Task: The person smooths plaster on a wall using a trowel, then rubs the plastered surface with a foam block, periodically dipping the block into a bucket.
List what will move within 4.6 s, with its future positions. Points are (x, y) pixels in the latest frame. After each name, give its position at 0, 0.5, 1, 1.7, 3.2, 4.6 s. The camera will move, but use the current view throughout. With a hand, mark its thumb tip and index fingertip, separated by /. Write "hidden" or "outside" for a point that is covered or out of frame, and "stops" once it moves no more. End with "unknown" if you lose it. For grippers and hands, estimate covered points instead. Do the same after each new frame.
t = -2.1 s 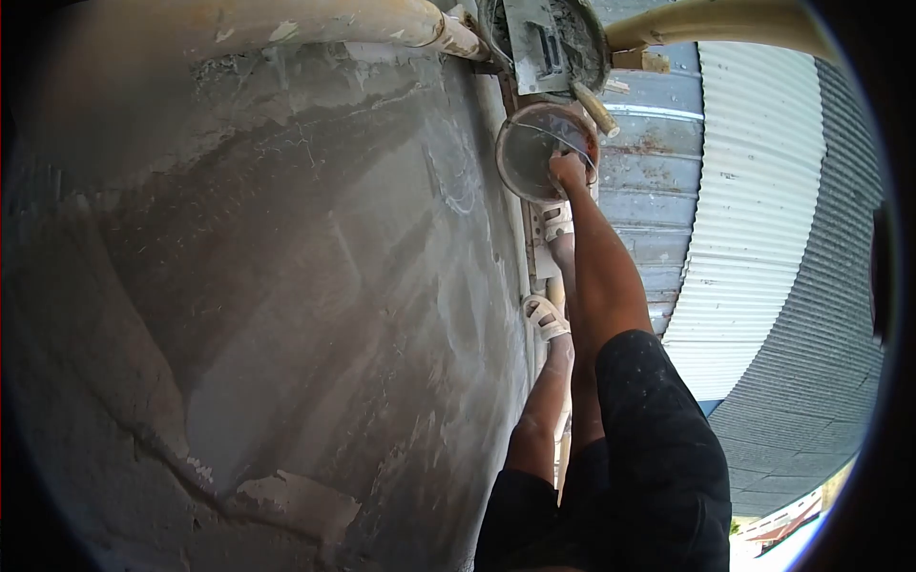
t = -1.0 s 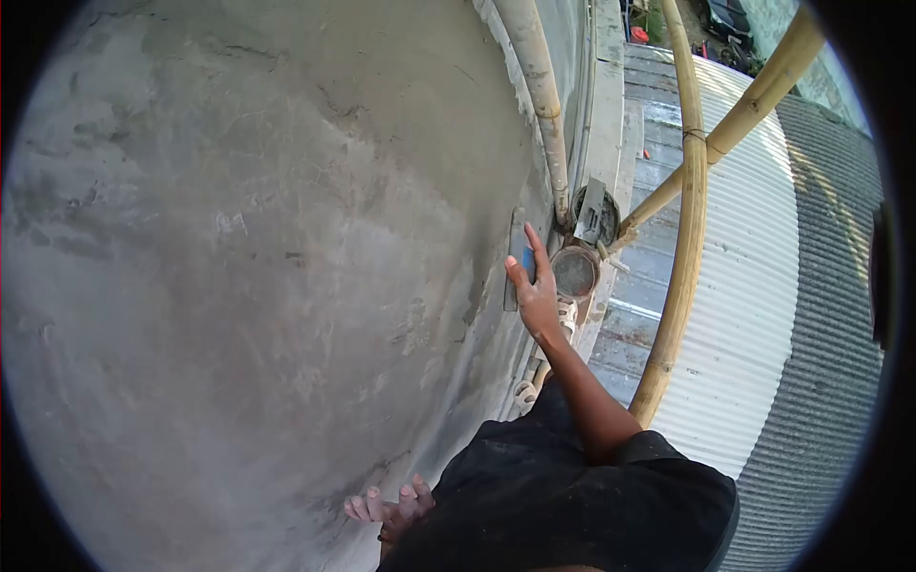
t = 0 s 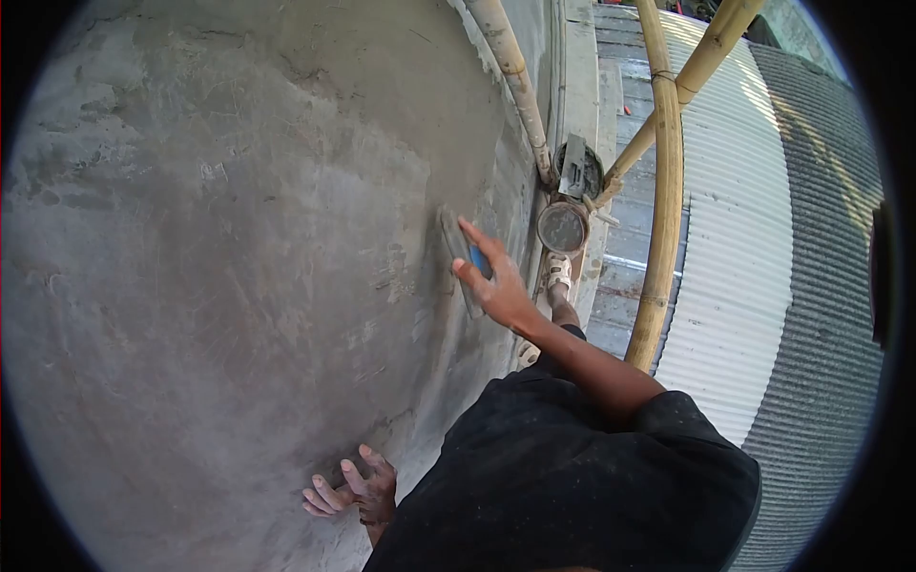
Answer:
cement-covered foam block with blue back: (465, 260) (465, 220) (470, 234) (430, 298) (420, 341) (427, 309)
right hand: (453, 257)/(464, 211) (460, 239)/(477, 199) (468, 242)/(486, 212) (422, 323)/(418, 287) (420, 360)/(403, 347) (419, 308)/(437, 265)

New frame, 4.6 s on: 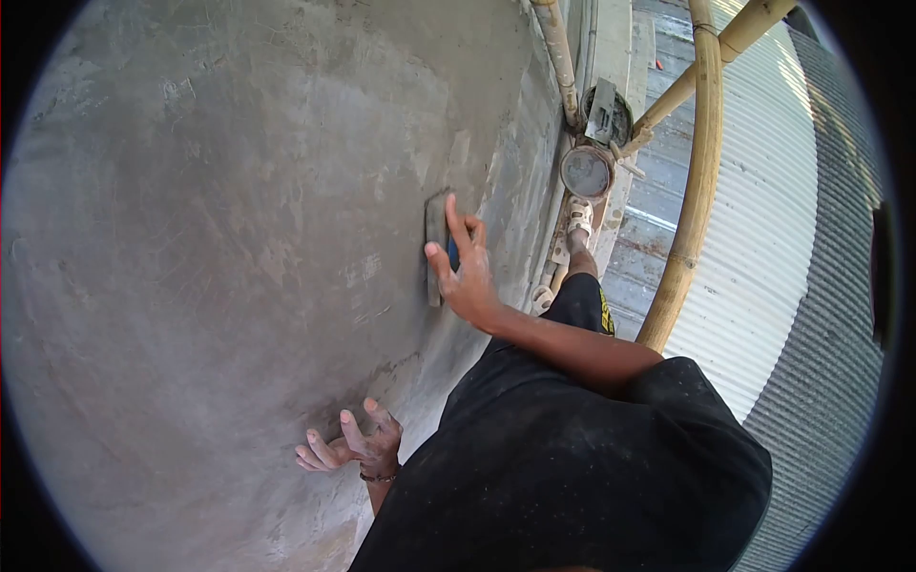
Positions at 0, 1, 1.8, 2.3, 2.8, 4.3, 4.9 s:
cement-covered foam block with blue back: (439, 246) (450, 271) (485, 210) (468, 249) (487, 192) (497, 243) (497, 169)
right hand: (431, 245)/(453, 197) (446, 258)/(468, 218) (490, 190)/(501, 186) (480, 209)/(493, 199) (498, 161)/(506, 163) (496, 231)/(503, 203) (494, 185)/(508, 152)

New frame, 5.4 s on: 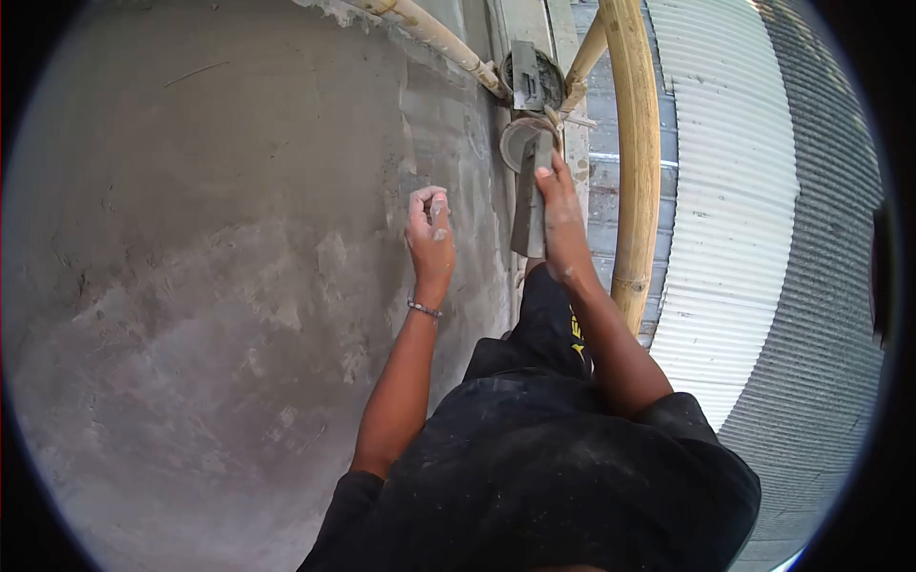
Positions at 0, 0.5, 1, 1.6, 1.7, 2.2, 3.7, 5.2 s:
cement-covered foam block with blue back: (532, 197) (670, 81) (651, 113) (625, 153) (595, 184) hidden (405, 72) (418, 95)
reddish water bucket with wire handle: (524, 143) (524, 143) (522, 143) (521, 178) (523, 189) (514, 239) (475, 185) (490, 185)
left hand: (445, 198)/(446, 194) (545, 131)/(536, 139) (509, 143)/(519, 146) (511, 165)/(518, 179) (504, 176)/(516, 189) (494, 234)/(520, 239) (463, 198)/(477, 206) (475, 198)/(483, 201)
right hand: (543, 177)/(546, 156) (692, 57)/(662, 42) (674, 85)/(646, 66) (660, 129)/(627, 117) (621, 150)/(596, 149) (505, 219)/(516, 203) (399, 74)/(400, 49) (420, 101)/(417, 76)

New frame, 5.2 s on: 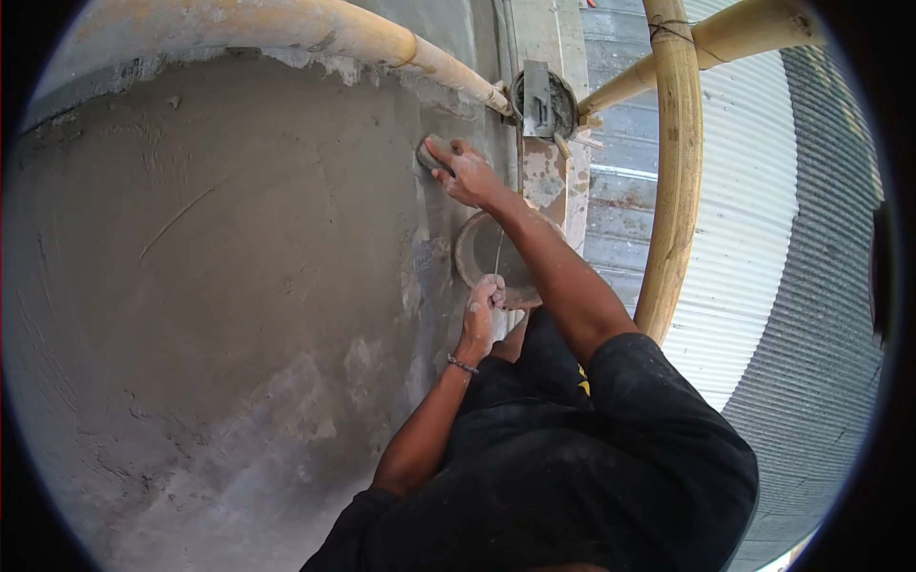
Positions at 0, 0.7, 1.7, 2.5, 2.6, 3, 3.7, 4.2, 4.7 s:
cement-covered foam block with blue back: (434, 159) (517, 242) (453, 158) (437, 205) (446, 211) (436, 204) (448, 148) (512, 207) (521, 222)
reddish water bucket with wire handle: (505, 257) (500, 230) (524, 219) (527, 220) (530, 220) (527, 226) (527, 228) (524, 236) (525, 247)
left hand: (493, 284)/(501, 286) (486, 252)/(496, 257) (501, 246)/(513, 240) (519, 245)/(518, 250) (520, 250)/(521, 252) (518, 255)/(517, 256) (508, 253)/(520, 253) (514, 265)/(518, 267) (513, 278)/(516, 277)
right hand: (436, 168)/(433, 135) (502, 235)/(509, 228) (449, 177)/(446, 143) (438, 214)/(437, 184) (446, 222)/(442, 193) (436, 208)/(437, 180) (438, 151)/(441, 129) (505, 217)/(512, 203) (503, 247)/(513, 211)

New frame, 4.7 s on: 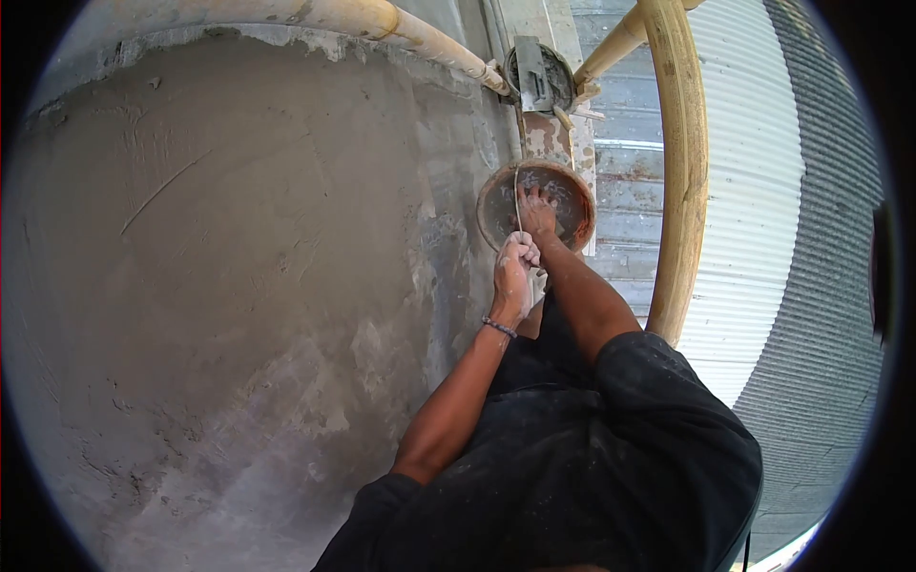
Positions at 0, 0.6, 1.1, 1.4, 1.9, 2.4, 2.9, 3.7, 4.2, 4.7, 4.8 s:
cement-covered foam block with blue back: (528, 188) (540, 205) (430, 178) (459, 181) (457, 228) (453, 246) (451, 246) (459, 194) (451, 231) (537, 240) (537, 241)
reddish water bucket with wire handle: (535, 210) (528, 218) (523, 213) (535, 222) (542, 227) (534, 230) (540, 237) (536, 225) (540, 232) (535, 266) (534, 275)
left hand: (526, 244)/(529, 243) (518, 238)/(519, 236) (507, 238)/(525, 234) (519, 245)/(531, 245) (530, 257)/(537, 250) (519, 260)/(532, 256) (532, 273)/(539, 269) (525, 256)/(533, 252) (534, 264)/(539, 260) (530, 304)/(527, 297) (529, 314)/(526, 306)
right hand: (513, 221)/(520, 182) (530, 199)/(539, 182) (426, 191)/(426, 158) (454, 190)/(449, 160) (459, 230)/(448, 202) (458, 253)/(446, 222) (454, 245)/(444, 216) (455, 199)/(448, 166) (458, 231)/(450, 199) (528, 248)/(536, 226) (526, 249)/(532, 223)

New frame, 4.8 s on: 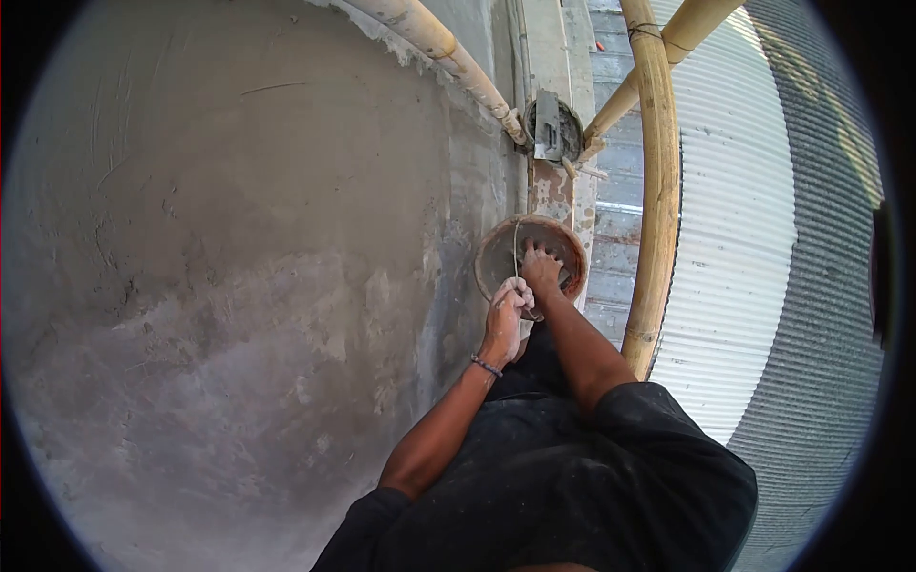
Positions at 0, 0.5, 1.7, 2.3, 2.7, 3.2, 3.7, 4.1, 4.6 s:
cement-covered foam block with blue back: (534, 256) (536, 256) (520, 266) (540, 265) (502, 228) (447, 262) (450, 243) (468, 190) (470, 301)
reddish water bucket with wire handle: (531, 265) (513, 303) (526, 310) (527, 302) (519, 301) (520, 307) (521, 308) (519, 301) (532, 306)
left hand: (523, 299)/(522, 291) (515, 314)/(520, 304) (514, 325)/(521, 316) (513, 324)/(516, 317) (520, 329)/(518, 323) (522, 329)/(527, 331) (517, 333)/(520, 332) (510, 322)/(513, 325) (512, 326)/(518, 329)
right hand: (523, 264)/(531, 242) (528, 287)/(517, 265) (520, 283)/(525, 240) (536, 276)/(545, 247) (505, 232)/(508, 205) (451, 271)/(452, 241) (448, 253)/(450, 225) (464, 205)/(463, 182) (479, 302)/(470, 280)

